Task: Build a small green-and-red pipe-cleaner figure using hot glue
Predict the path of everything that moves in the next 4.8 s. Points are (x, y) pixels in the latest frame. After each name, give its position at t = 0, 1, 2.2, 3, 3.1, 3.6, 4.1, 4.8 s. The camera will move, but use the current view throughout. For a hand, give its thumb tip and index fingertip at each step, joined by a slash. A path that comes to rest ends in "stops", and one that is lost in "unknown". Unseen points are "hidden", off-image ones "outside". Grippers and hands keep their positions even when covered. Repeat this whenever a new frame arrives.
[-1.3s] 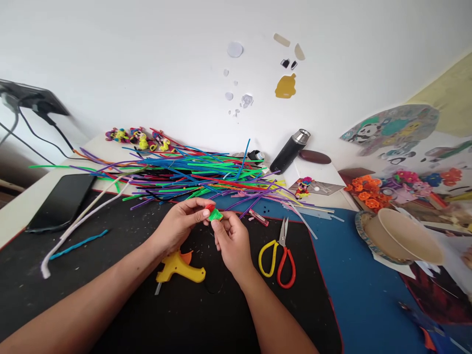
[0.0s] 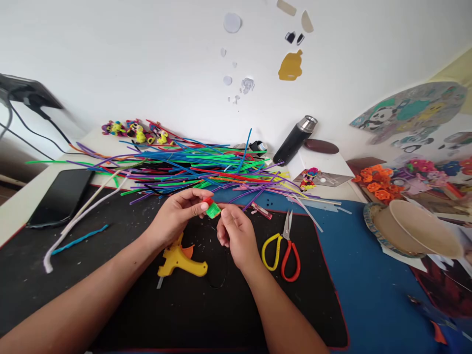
green-and-red pipe-cleaner figure: (212, 208) (200, 197) (202, 199) (203, 199) (204, 199) (203, 200) (204, 200) (207, 203)
left hand: (212, 205)/(212, 197) (196, 197)/(207, 196) (198, 200)/(206, 197) (203, 200)/(206, 197) (203, 200)/(207, 197) (202, 200)/(206, 199) (202, 200)/(207, 201) (208, 201)/(213, 201)
right hand: (221, 208)/(214, 214) (219, 210)/(213, 216) (217, 223)/(210, 204) (207, 230)/(204, 208) (206, 231)/(203, 209) (202, 233)/(198, 207) (203, 232)/(199, 206) (208, 230)/(209, 204)

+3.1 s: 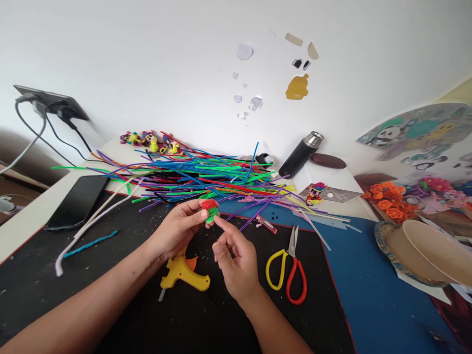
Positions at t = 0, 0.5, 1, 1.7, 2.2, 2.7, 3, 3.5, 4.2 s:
green-and-red pipe-cleaner figure: (211, 210) (210, 211) (211, 211) (214, 214) (213, 213) (213, 212) (212, 214) (218, 220) (216, 225)
left hand: (211, 212)/(214, 209) (209, 212)/(213, 210) (210, 211)/(213, 212) (215, 214)/(219, 213) (217, 213)/(220, 207) (215, 213)/(217, 206) (213, 215)/(212, 206) (218, 223)/(216, 214) (215, 225)/(215, 222)
right hand: (211, 243)/(209, 220) (207, 245)/(205, 218) (208, 243)/(206, 217) (213, 242)/(216, 215) (211, 240)/(214, 213) (213, 237)/(216, 212) (216, 235)/(223, 212) (217, 231)/(218, 226) (216, 234)/(216, 231)

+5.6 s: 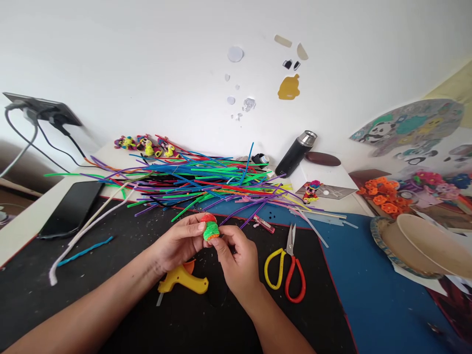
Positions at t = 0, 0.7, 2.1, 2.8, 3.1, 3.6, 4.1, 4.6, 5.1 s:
green-and-red pipe-cleaner figure: (210, 228) (210, 227) (212, 221) (192, 200) (192, 200) (167, 186) (194, 197) (202, 205) (203, 207)
yellow hot glue gun: (179, 278) (179, 278) (179, 278) (179, 278) (176, 269) (193, 255) (234, 224) (242, 222) (237, 226)
left hand: (206, 226)/(213, 223) (207, 228)/(213, 223) (209, 219)/(215, 207) (189, 199)/(197, 190) (188, 200)/(196, 190) (163, 182)/(175, 171) (192, 196)/(198, 189) (201, 205)/(205, 195) (202, 208)/(206, 198)
right hand: (211, 237)/(211, 236) (210, 238)/(212, 235) (218, 236)/(216, 226) (168, 308)/(184, 263) (174, 294)/(187, 265) (186, 275)/(191, 260) (227, 227)/(220, 234) (232, 224)/(225, 235) (228, 229)/(230, 260)

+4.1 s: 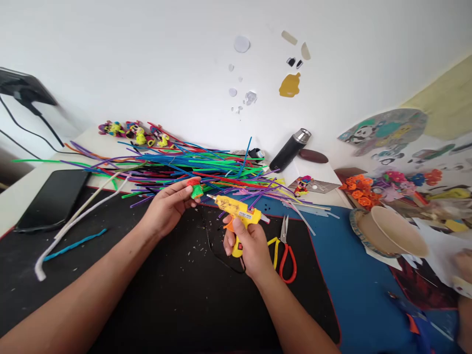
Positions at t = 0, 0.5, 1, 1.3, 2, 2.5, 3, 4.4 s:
green-and-red pipe-cleaner figure: (196, 188) (203, 196) (205, 198) (204, 199) (206, 200) (206, 200) (204, 200) hidden
yellow hot glue gun: (238, 213) (244, 212) (239, 215) (238, 216) (236, 217) (236, 216) (245, 214) (249, 218)
left hand: (196, 187)/(199, 180) (204, 196)/(206, 187) (205, 199)/(207, 189) (205, 199)/(207, 190) (207, 200)/(208, 191) (207, 201)/(208, 191) (206, 198)/(204, 190) (252, 205)/(249, 206)
right hand: (234, 216)/(223, 224) (236, 214)/(227, 224) (232, 218)/(232, 248) (231, 219)/(232, 250) (231, 219)/(230, 249) (229, 219)/(229, 248) (241, 216)/(231, 231) (245, 226)/(230, 237)

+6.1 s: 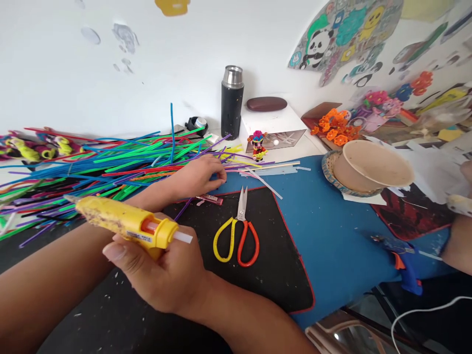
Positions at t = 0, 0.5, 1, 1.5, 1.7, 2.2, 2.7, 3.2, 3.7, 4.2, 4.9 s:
yellow hot glue gun: (129, 222) (156, 216) (120, 200) (125, 202) (123, 206) (127, 204) (127, 207) (120, 211) stops
tiny black bead: hidden hidden (86, 214) (93, 223) (94, 227) (99, 226) (88, 232) (85, 233) (85, 233) hidden hidden
left hand: (223, 181)/(221, 184) (117, 202)/(120, 207) (76, 216)/(93, 225) (82, 227)/(105, 230) (85, 232)/(108, 232) (90, 232)/(110, 229) (81, 234)/(99, 235) (74, 235)/(93, 233) (75, 237)/(94, 236) (81, 232)/(98, 234) (101, 231)/(108, 233)
right hand: (94, 243)/(110, 254) (123, 235)/(132, 234) (72, 212)/(115, 223) (85, 218)/(119, 222) (85, 223)/(117, 225) (92, 222)/(120, 220) (93, 225)/(118, 223) (85, 231)/(111, 231) (81, 230)/(111, 231) (78, 225)/(114, 227) (79, 227)/(115, 230)

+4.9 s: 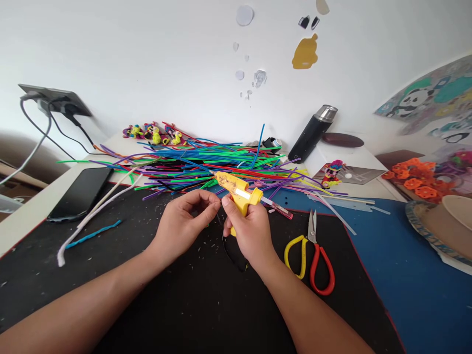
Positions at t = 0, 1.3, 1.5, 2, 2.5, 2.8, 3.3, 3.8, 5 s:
right hand: (219, 194)/(222, 207) (218, 198)/(221, 206) (219, 198)/(222, 208) (217, 196)/(223, 211) (220, 197)/(226, 216) (220, 196)/(223, 206) stops

